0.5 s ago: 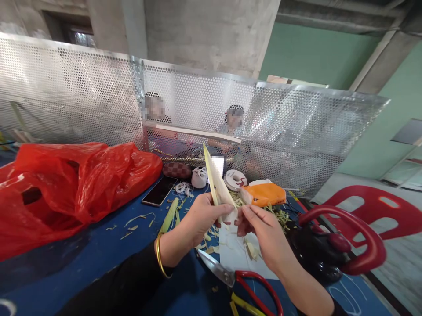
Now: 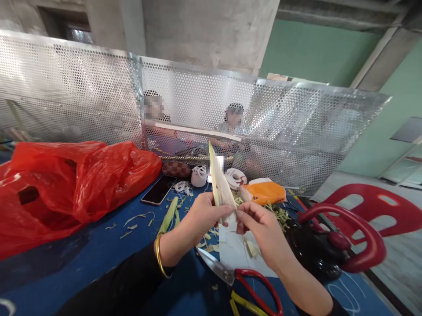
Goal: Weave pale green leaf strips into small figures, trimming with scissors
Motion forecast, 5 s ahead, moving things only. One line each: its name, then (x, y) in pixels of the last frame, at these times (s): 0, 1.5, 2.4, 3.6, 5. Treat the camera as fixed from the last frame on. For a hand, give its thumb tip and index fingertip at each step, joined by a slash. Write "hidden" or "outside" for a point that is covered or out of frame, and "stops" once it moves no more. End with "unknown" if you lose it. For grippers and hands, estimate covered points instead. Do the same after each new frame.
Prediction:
pale green corn husk leaf: (220, 186) (225, 186) (226, 187) (225, 189) (226, 200)
right hand: (235, 209)/(237, 218) (235, 209)/(239, 221) (236, 211)/(239, 219) (264, 197)/(269, 209) (233, 211)/(237, 215)

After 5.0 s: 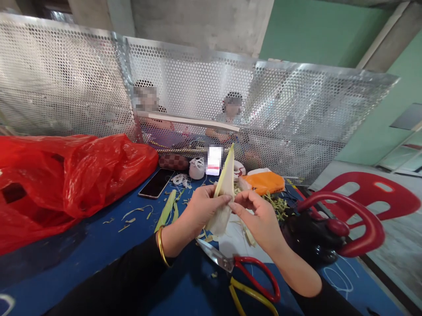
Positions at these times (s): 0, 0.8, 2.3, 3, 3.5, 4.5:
pale green corn husk leaf: (224, 191) (212, 187) (234, 183) (223, 181) (225, 183) (226, 184)
left hand: (233, 198)/(232, 197) (223, 185)/(220, 188) (227, 198)/(227, 186) (234, 205)/(233, 198) (233, 207)/(233, 200) (233, 211)/(232, 205)
right hand: (230, 203)/(234, 206) (232, 228)/(238, 236) (235, 198)/(231, 199) (233, 199)/(236, 207) (230, 201)/(235, 212) (232, 200)/(233, 212)

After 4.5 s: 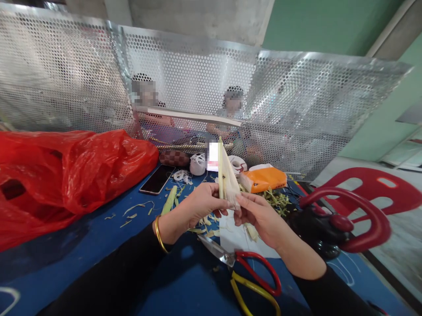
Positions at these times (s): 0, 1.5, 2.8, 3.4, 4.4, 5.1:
pale green corn husk leaf: (228, 179) (236, 178) (237, 178) (236, 190) (235, 187) (222, 186)
narrow pale husk strip: hidden hidden hidden hidden (238, 217) (252, 220)
left hand: (234, 207)/(233, 201) (236, 194)/(234, 197) (230, 193)/(228, 197) (242, 198)/(237, 203) (236, 196)/(231, 201) (226, 191)/(222, 196)
right hand: (234, 196)/(234, 207) (233, 197)/(234, 203) (245, 189)/(248, 202) (236, 193)/(238, 202) (244, 187)/(248, 201) (258, 186)/(260, 199)

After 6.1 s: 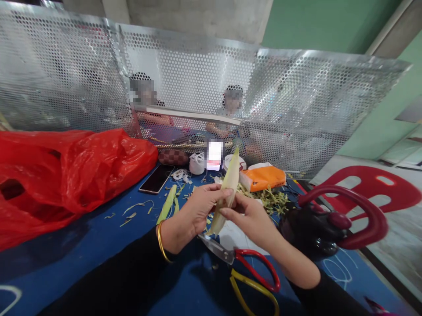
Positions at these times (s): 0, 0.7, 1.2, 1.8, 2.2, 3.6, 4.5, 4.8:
pale green corn husk leaf: (228, 188) (238, 183) (236, 177) (232, 173) (230, 174) (231, 177) (235, 184) (234, 177)
left hand: (235, 191)/(232, 192) (236, 207)/(241, 197) (236, 205)/(239, 200) (234, 200)/(234, 193) (239, 203)/(237, 195) (235, 197)/(235, 197) (240, 195)/(236, 202) (236, 194)/(233, 197)
right hand: (223, 209)/(224, 209) (236, 192)/(237, 200) (234, 194)/(236, 199) (232, 195)/(237, 202) (233, 195)/(238, 204) (232, 198)/(232, 204) (231, 197)/(235, 204) (232, 196)/(236, 204)

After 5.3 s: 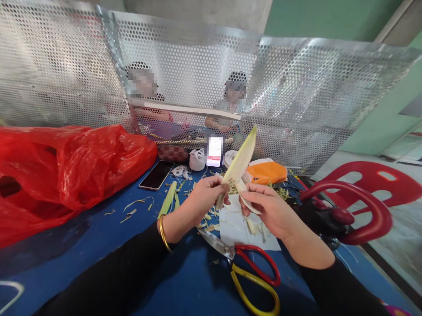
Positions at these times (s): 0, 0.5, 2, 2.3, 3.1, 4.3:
pale green corn husk leaf: (238, 167) (240, 177) (232, 179) (223, 180) (215, 182) (243, 172)
long wide pale husk strip: hidden hidden (236, 238) (253, 256) (255, 253) (249, 247)
left hand: (231, 186)/(229, 192) (240, 189)/(238, 196) (227, 183)/(224, 189) (224, 181)/(221, 187) (224, 177)/(219, 181) (249, 208)/(243, 200)
right hand: (239, 194)/(243, 202) (237, 188)/(234, 192) (233, 201)/(239, 214) (241, 218)/(247, 233) (235, 217)/(244, 223) (237, 190)/(238, 199)

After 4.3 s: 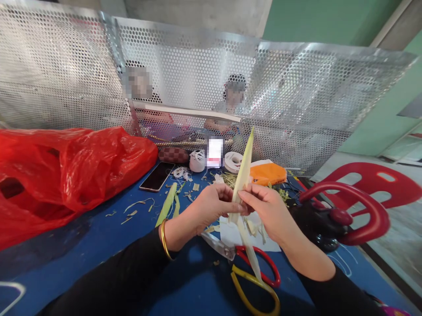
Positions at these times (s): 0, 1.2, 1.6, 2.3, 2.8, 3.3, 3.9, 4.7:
pale green corn husk leaf: (243, 174) (237, 166) (234, 165) (234, 173) (234, 178) (235, 178) stops
left hand: (249, 209)/(243, 201) (238, 195)/(237, 194) (238, 193)/(237, 196) (237, 196)/(237, 197) (244, 190)/(237, 201) (241, 190)/(239, 200) (242, 190)/(243, 199) (234, 188)/(231, 199)
right hand: (237, 191)/(238, 200) (236, 191)/(239, 197) (235, 190)/(237, 198) (236, 192)/(237, 199) (233, 193)/(238, 202) (234, 195)/(234, 198) (237, 195)/(233, 196) (244, 185)/(241, 194)

